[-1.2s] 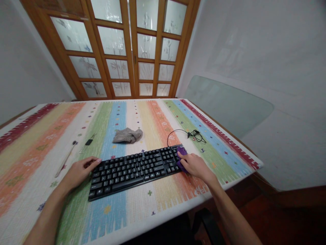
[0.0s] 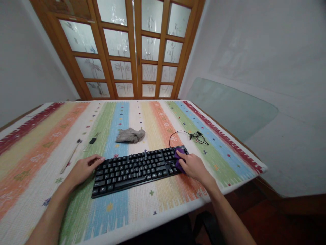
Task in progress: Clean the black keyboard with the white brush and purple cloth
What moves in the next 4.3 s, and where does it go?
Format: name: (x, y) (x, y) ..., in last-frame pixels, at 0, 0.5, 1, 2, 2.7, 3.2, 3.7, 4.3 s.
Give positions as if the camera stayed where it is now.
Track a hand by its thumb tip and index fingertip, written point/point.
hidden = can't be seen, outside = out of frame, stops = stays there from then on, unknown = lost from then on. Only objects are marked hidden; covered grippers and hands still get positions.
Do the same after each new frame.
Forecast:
purple cloth: (179, 157) (184, 165) (191, 169) (173, 149) (149, 133) stops
left hand: (106, 159)/(104, 164) (106, 159)/(104, 163) (106, 159)/(104, 164) (101, 154)/(103, 164) (100, 154)/(103, 165) (102, 154)/(103, 165) (102, 154)/(99, 165) (92, 154)/(91, 157)
right hand: (181, 159)/(177, 153) (184, 170)/(180, 163) (192, 172)/(188, 166) (175, 153)/(170, 147) (150, 134)/(149, 135) (169, 132)/(168, 136) (181, 136)/(183, 145) (182, 137)/(184, 145)

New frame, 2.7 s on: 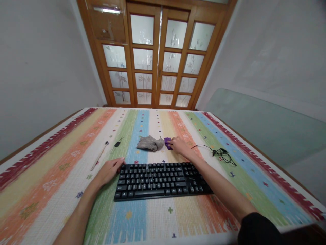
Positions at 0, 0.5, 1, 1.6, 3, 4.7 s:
black-handled wire keycap puller: (117, 144) (117, 144) (117, 144) (117, 144) (117, 144) (128, 146)
left hand: (125, 158)/(125, 168) (126, 159)/(125, 169) (126, 159)/(122, 168) (118, 157)/(116, 160) (114, 158)/(111, 158) (118, 156)/(111, 145)
right hand: (169, 144)/(168, 145) (191, 145)/(189, 149) (204, 151)/(205, 161) (206, 153)/(206, 162) (205, 154)/(207, 164) (176, 166)/(174, 163)

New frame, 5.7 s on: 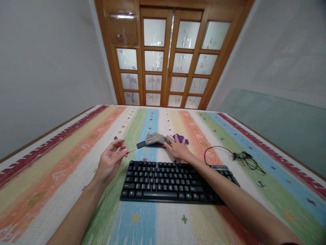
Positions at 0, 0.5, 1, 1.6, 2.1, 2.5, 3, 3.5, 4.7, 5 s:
black-handled wire keycap puller: (141, 144) (140, 145) (139, 143) (138, 147) (139, 149) (132, 154) (131, 149) (139, 147) (144, 147) (149, 151)
left hand: (128, 151)/(124, 142) (127, 150)/(123, 142) (126, 150)/(122, 142) (133, 154)/(132, 150) (134, 156)/(135, 157) (129, 160)/(129, 161) (129, 159)/(133, 160) (134, 157)/(135, 156) (134, 155)/(134, 152) (132, 154)/(132, 152)

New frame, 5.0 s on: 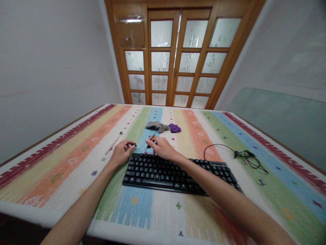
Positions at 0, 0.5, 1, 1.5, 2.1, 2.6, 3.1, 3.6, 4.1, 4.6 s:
black-handled wire keycap puller: (150, 144) (149, 146) (136, 148) (137, 145) (142, 140) (143, 140) (144, 141) (148, 140) (150, 137) (153, 134)
black keycap: (134, 145) (139, 138) (140, 135) stops
black keycap: hidden hidden hidden hidden hidden hidden hidden (144, 148) (148, 146) (149, 142)
left hand: (135, 147)/(135, 145) (138, 139)/(140, 138) (139, 137)/(141, 136) (139, 137)/(142, 135) (139, 138)/(141, 135) (137, 135)/(138, 133) (140, 147)/(141, 147) (144, 151)/(146, 148) (148, 150)/(148, 145) (150, 145)/(149, 143)
right hand: (145, 141)/(147, 147) (142, 148)/(143, 152) (132, 150)/(137, 151) (133, 146)/(137, 144) (138, 142)/(140, 147) (138, 141)/(140, 147) (142, 138)/(142, 145) (144, 135)/(145, 143) (146, 133)/(147, 140) (149, 131)/(151, 136)

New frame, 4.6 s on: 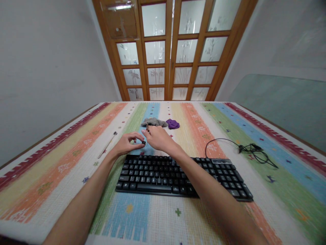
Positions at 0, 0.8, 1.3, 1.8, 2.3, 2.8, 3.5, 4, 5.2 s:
black-handled wire keycap puller: (148, 133) (149, 133) (147, 138) (148, 138) (148, 138) (148, 138) (146, 138) (148, 146) (144, 142)
black keycap: (144, 142) (140, 134) stops
left hand: (144, 145)/(144, 143) (140, 136)/(140, 134) stops
right hand: (143, 130)/(146, 136) (143, 132)/(147, 137) (140, 138)/(146, 145) (142, 137)/(148, 144) (142, 137)/(149, 145) (142, 138)/(149, 146) (140, 140)/(146, 148) (142, 147)/(145, 154) (138, 142)/(143, 151)

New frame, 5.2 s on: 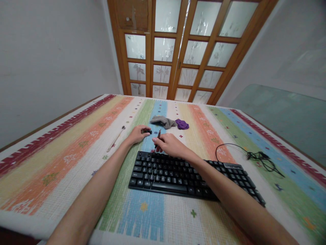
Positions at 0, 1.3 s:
black-handled wire keycap puller: (158, 140) (164, 131)
black keycap: (154, 154) (158, 137)
left hand: (149, 134)/(151, 131) (157, 140)/(158, 135)
right hand: (152, 139)/(156, 149) (161, 128)/(161, 133)

